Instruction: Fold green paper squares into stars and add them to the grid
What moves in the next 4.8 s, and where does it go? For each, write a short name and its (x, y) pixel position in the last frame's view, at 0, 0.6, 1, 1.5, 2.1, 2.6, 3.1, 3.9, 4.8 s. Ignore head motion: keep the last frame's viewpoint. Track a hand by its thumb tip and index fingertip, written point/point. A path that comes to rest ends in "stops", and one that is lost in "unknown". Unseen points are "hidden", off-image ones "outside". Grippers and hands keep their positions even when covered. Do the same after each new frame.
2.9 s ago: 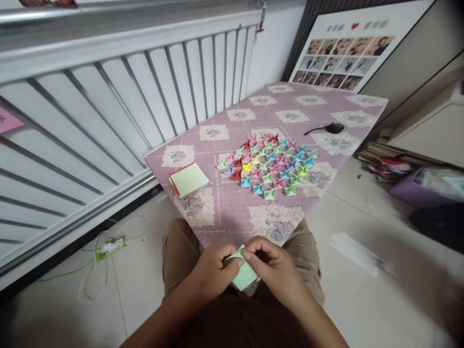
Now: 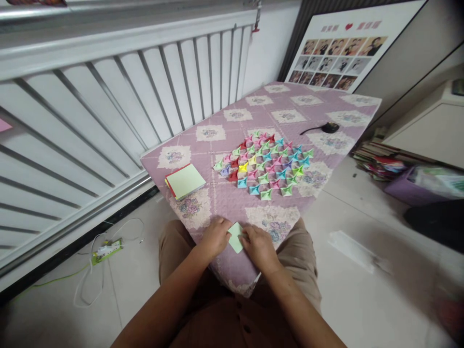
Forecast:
left hand: (229, 234)/(233, 228) (232, 234)/(234, 226) (231, 234)/(234, 229) (233, 236)/(233, 232) (230, 235)/(231, 236) (226, 236)/(228, 237) (226, 240)/(227, 240) (229, 244)/(237, 239) (222, 246)/(227, 236)
right hand: (243, 235)/(243, 234) (244, 235)/(242, 224) (244, 236)/(241, 228) (243, 236)/(243, 232) (245, 236)/(245, 238) (247, 237)/(248, 242) (248, 240)/(247, 245) (248, 243)/(244, 245) (242, 254)/(237, 240)

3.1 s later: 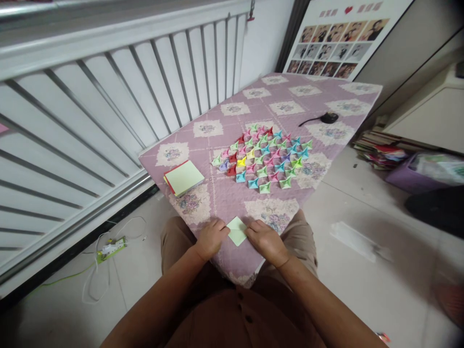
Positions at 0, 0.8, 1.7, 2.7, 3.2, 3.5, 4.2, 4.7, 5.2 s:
left hand: (226, 234)/(227, 234) (229, 238)/(237, 232) (222, 240)/(227, 230) (234, 239)/(239, 233) (233, 241)/(239, 234) (235, 242)/(239, 235) (232, 242)/(239, 236) (234, 234)/(239, 230) (235, 234)/(239, 233)
right hand: (247, 233)/(247, 238) (248, 236)/(244, 238) (242, 247)/(237, 234) (243, 234)/(243, 220) (242, 233)/(243, 223) (242, 233)/(244, 226) (243, 231)/(245, 231) (243, 232)/(243, 235) (246, 237)/(239, 234)

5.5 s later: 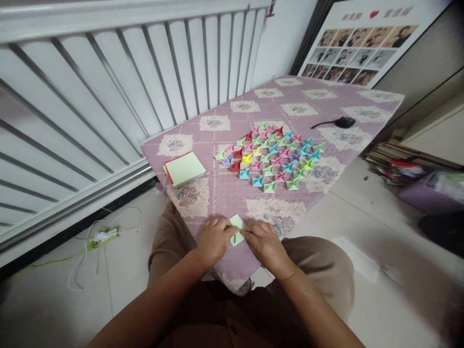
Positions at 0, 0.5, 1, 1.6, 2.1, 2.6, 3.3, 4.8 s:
left hand: (233, 235)/(238, 230) (231, 245)/(239, 238) (230, 250)/(238, 241) (229, 253)/(238, 244) (230, 251)/(238, 242) (229, 251)/(238, 243) (228, 253)/(237, 245) (230, 228)/(229, 221)
right hand: (245, 237)/(238, 232) (247, 239)/(238, 232) (242, 243)/(237, 233) (251, 247)/(243, 235) (244, 232)/(247, 218) (258, 228)/(263, 216) (240, 228)/(243, 229) (242, 231)/(246, 221)

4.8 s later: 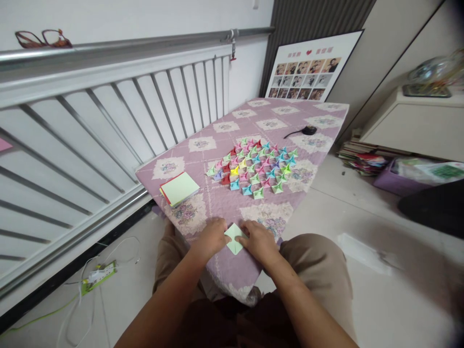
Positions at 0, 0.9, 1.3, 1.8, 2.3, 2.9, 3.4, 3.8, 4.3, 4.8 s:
light green origami paper square: (234, 239) (232, 235) (229, 235) (228, 248) (228, 247) stops
left hand: (228, 237)/(227, 231) (226, 233)/(226, 233) (222, 234)/(223, 235) (225, 254)/(224, 256) (223, 255)/(226, 255) (218, 250)/(217, 254) (217, 249)/(214, 254) (217, 248)/(214, 252) (217, 248)/(214, 250) (222, 252)/(229, 247)
right hand: (240, 238)/(242, 228) (234, 234)/(232, 234) (231, 235)/(231, 234) (233, 254)/(232, 253) (233, 254)/(230, 253) (228, 247)/(233, 251) (229, 245)/(235, 249) (228, 243)/(235, 248) (228, 244)/(236, 248) (233, 243)/(242, 247)

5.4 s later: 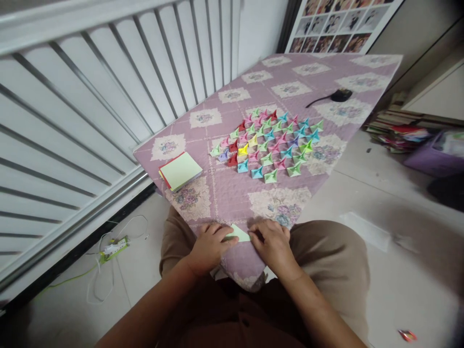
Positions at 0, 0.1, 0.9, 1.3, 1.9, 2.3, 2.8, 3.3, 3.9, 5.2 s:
light green origami paper square: (237, 234) (237, 234) (233, 235) (235, 234) (229, 235) (229, 235) (230, 234) (228, 235) (230, 235) (225, 230)
left hand: (230, 245)/(238, 240) (230, 246)/(238, 240) (216, 252)/(225, 243) (215, 252)/(224, 243) (219, 246)/(225, 241) (224, 242)/(226, 237) (223, 239)/(227, 237) (204, 228)/(214, 222) (225, 241)/(229, 239) (219, 232)/(216, 220)
right hand: (252, 231)/(251, 230) (250, 234)/(245, 230) (245, 263)/(237, 242) (256, 255)/(251, 240) (235, 241)/(230, 235) (234, 241)/(229, 236) (235, 239)/(229, 236) (233, 241)/(229, 235) (234, 240)/(228, 235) (234, 231)/(234, 235)

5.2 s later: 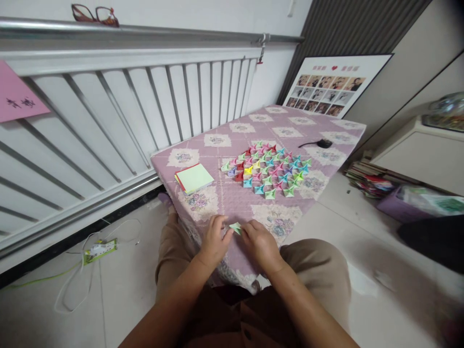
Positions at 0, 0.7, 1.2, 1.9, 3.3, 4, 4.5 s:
light green origami paper square: (235, 228) (233, 231) (238, 234) (238, 240) (237, 241) (234, 238) (238, 246)
left hand: (230, 229)/(229, 218) (232, 234)/(225, 233) (233, 242)/(233, 237) (230, 240)/(236, 234) (229, 241)/(240, 234) (235, 242)/(234, 237) (237, 250)/(235, 252)
right hand: (243, 230)/(242, 234) (240, 235)/(237, 235) (244, 237)/(240, 230) (248, 240)/(239, 231) (243, 241)/(241, 239) (240, 240)/(240, 241) (240, 239)/(238, 241)

